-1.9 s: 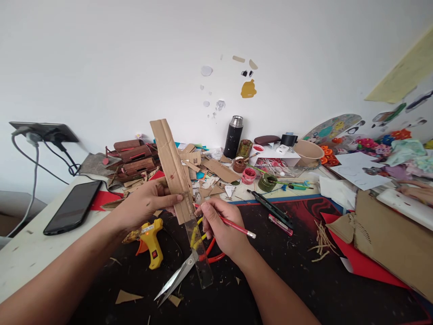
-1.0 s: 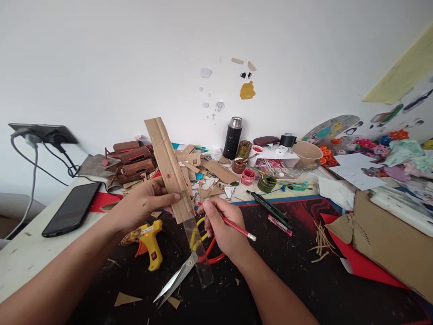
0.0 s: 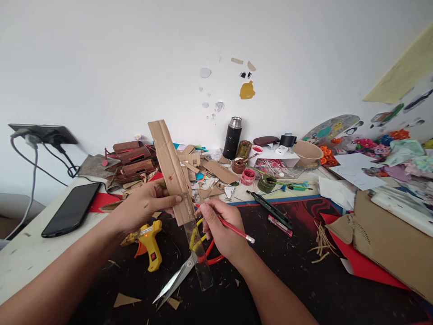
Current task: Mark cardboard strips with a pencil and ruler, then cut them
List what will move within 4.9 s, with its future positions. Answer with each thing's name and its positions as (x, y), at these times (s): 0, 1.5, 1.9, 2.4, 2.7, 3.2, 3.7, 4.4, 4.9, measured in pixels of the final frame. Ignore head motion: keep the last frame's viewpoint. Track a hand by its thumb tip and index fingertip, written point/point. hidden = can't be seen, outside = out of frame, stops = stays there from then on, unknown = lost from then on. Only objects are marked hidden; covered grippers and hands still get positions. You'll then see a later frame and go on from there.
long cardboard strip: (171, 172) (147, 159) (154, 166) (163, 173) (164, 174) (163, 174) (161, 173) (158, 171) (156, 175)
clear plastic ruler: (194, 239) (196, 207) (208, 204) (212, 207) (213, 209) (215, 208) stops
red pencil: (230, 227) (224, 221) (231, 211) (232, 209) (233, 205) (235, 206) (238, 205) stops
left hand: (185, 206)/(186, 192) (171, 171)/(169, 170) (176, 174)/(172, 181) (190, 187)/(187, 187) (188, 186)/(187, 185) (177, 178)/(174, 179) (183, 191)/(179, 187) (179, 194)/(168, 196) (171, 181)/(164, 188)
right hand: (199, 201)/(196, 217) (192, 204)/(195, 219) (206, 192)/(206, 207) (207, 192)/(208, 208) (206, 192)/(210, 209) (208, 192)/(212, 208) stops

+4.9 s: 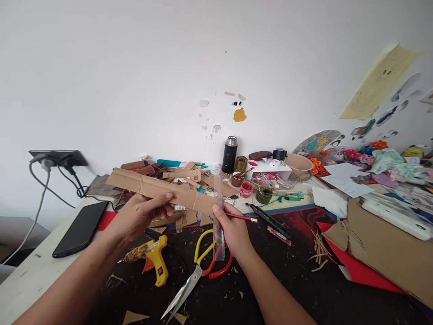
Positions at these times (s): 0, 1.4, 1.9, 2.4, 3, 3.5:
long cardboard strip: (164, 191) (172, 196) (165, 210) (157, 222) (148, 228) (155, 227)
clear plastic ruler: (219, 218) (222, 218) (214, 225) (209, 230) (201, 230) (204, 227)
red pencil: (238, 216) (240, 214) (233, 216) (225, 218) (214, 218) (218, 215)
left hand: (177, 197)/(171, 203) (156, 207)/(158, 183) (135, 210)/(135, 194) unknown
right hand: (213, 203)/(215, 217) (215, 202)/(221, 215) (205, 208)/(212, 221) (199, 214)/(206, 227) (191, 219)/(200, 230) (193, 214)/(201, 227)

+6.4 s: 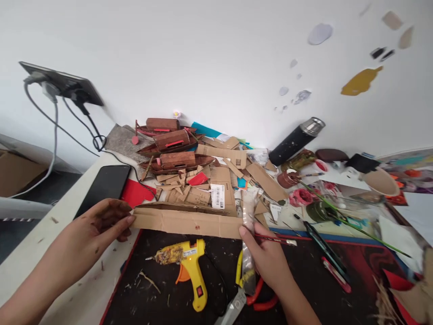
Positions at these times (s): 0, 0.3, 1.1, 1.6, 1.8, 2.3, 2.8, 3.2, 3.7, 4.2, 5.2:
long cardboard strip: (187, 222) (189, 224) (224, 231) (229, 200) (228, 197) (228, 205) (228, 210) (226, 211) (199, 243) (170, 314) (131, 286)
clear plastic ruler: (248, 240) (252, 239) (258, 238) (270, 236) (269, 222) (282, 233) (278, 236) (274, 238) (261, 263) (258, 248) (258, 247)
red pencil: (273, 239) (275, 236) (281, 239) (296, 239) (284, 240) (292, 253) (286, 264) (283, 263) (288, 285) (282, 282) (283, 286)
yellow hot glue gun: (188, 258) (188, 258) (188, 258) (188, 258) (188, 258) (188, 258) (188, 258) (188, 258) (188, 258) (188, 258) (98, 264)
right hand: (239, 226)/(243, 240) (242, 224)/(246, 237) (252, 227)/(252, 238) (269, 221)/(263, 229) (262, 231)/(268, 245) (282, 246)/(285, 248) (282, 255)/(284, 254) (280, 252)/(278, 251) (259, 263)/(255, 268) (258, 257)/(252, 259) (260, 258)/(253, 261)

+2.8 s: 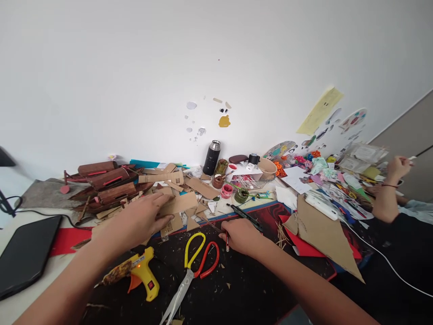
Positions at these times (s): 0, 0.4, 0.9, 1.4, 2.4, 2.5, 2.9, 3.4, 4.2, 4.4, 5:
long cardboard strip: (161, 209) (159, 210) (136, 234) (123, 314) (76, 322) (79, 314) (147, 285) (165, 309) (166, 312) (165, 311) (175, 297)
clear plastic ruler: (218, 223) (215, 226) (202, 243) (201, 236) (202, 235) (201, 236) (204, 238) (220, 229) stops
red pencil: (227, 240) (225, 240) (221, 247) (221, 250) (222, 253) (221, 252) (220, 250) (235, 242) stops
yellow hot glue gun: (140, 268) (140, 268) (140, 268) (140, 268) (28, 324) (32, 319) outside stops
left hand: (168, 213)/(174, 198) (167, 215)/(173, 197) (149, 239)/(151, 217) (150, 309)/(163, 283) outside/(74, 302) (84, 319)/(80, 294) (158, 279)/(156, 264) (178, 274)/(173, 251) (170, 302)/(173, 277) (168, 309)/(176, 287) (195, 293)/(196, 282)
right hand: (222, 235)/(225, 234) (220, 233)/(221, 234) (199, 243)/(200, 250) (201, 241)/(199, 247) (203, 242)/(202, 249) (202, 242)/(201, 249) (205, 241)/(204, 247) (220, 231)/(217, 236) stops

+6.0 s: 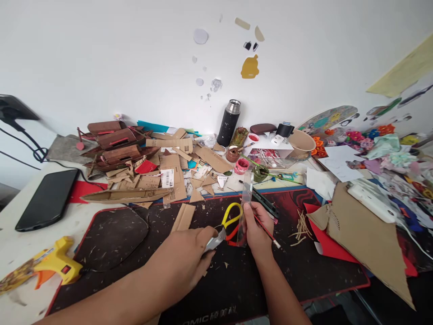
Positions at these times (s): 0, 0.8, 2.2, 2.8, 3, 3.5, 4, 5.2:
clear plastic ruler: (246, 208) (233, 213) hidden (179, 239) (179, 239) (186, 230) (193, 226) (192, 228)
red pencil: (265, 229) (257, 230) (224, 206) (227, 213) (227, 213) (227, 213) (227, 213) (223, 208)
scissors with yellow and red handles: (221, 236) (215, 246) (216, 245) (217, 247) (219, 250) (224, 240) (224, 243) (224, 235)
right hand: (245, 203)/(240, 208) (230, 204)/(227, 212) (226, 207)/(230, 203) (227, 247)/(222, 227) (237, 252)/(225, 230) (246, 234)/(235, 220) (244, 258)/(236, 229) (229, 212)/(227, 212)

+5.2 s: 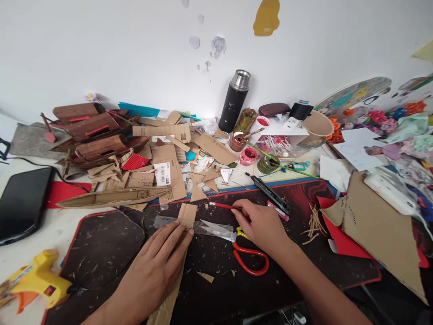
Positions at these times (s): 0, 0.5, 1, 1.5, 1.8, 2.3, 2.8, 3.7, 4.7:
clear plastic ruler: (195, 228) (196, 228) (195, 228) (196, 228) (195, 230) (186, 223) (167, 236) (161, 229) (162, 212)
red pencil: (229, 207) (222, 194) (218, 192) (219, 193) (221, 193) (221, 192) (225, 190) (219, 194) (211, 208)
left hand: (180, 254)/(194, 233) (177, 254)/(194, 233) (180, 256)/(194, 234) (178, 253)/(193, 234) (175, 247)/(189, 231) (174, 230)/(181, 221) (163, 248)/(162, 241) (180, 238)/(176, 235) (177, 219)/(180, 217)
right hand: (235, 209)/(233, 209) (217, 191)/(224, 197) (216, 186)/(219, 190) (218, 188)/(220, 191) (219, 187)/(220, 190) (219, 186)/(220, 188) (224, 183)/(227, 186) (216, 192)/(218, 192) (202, 207)/(207, 206)

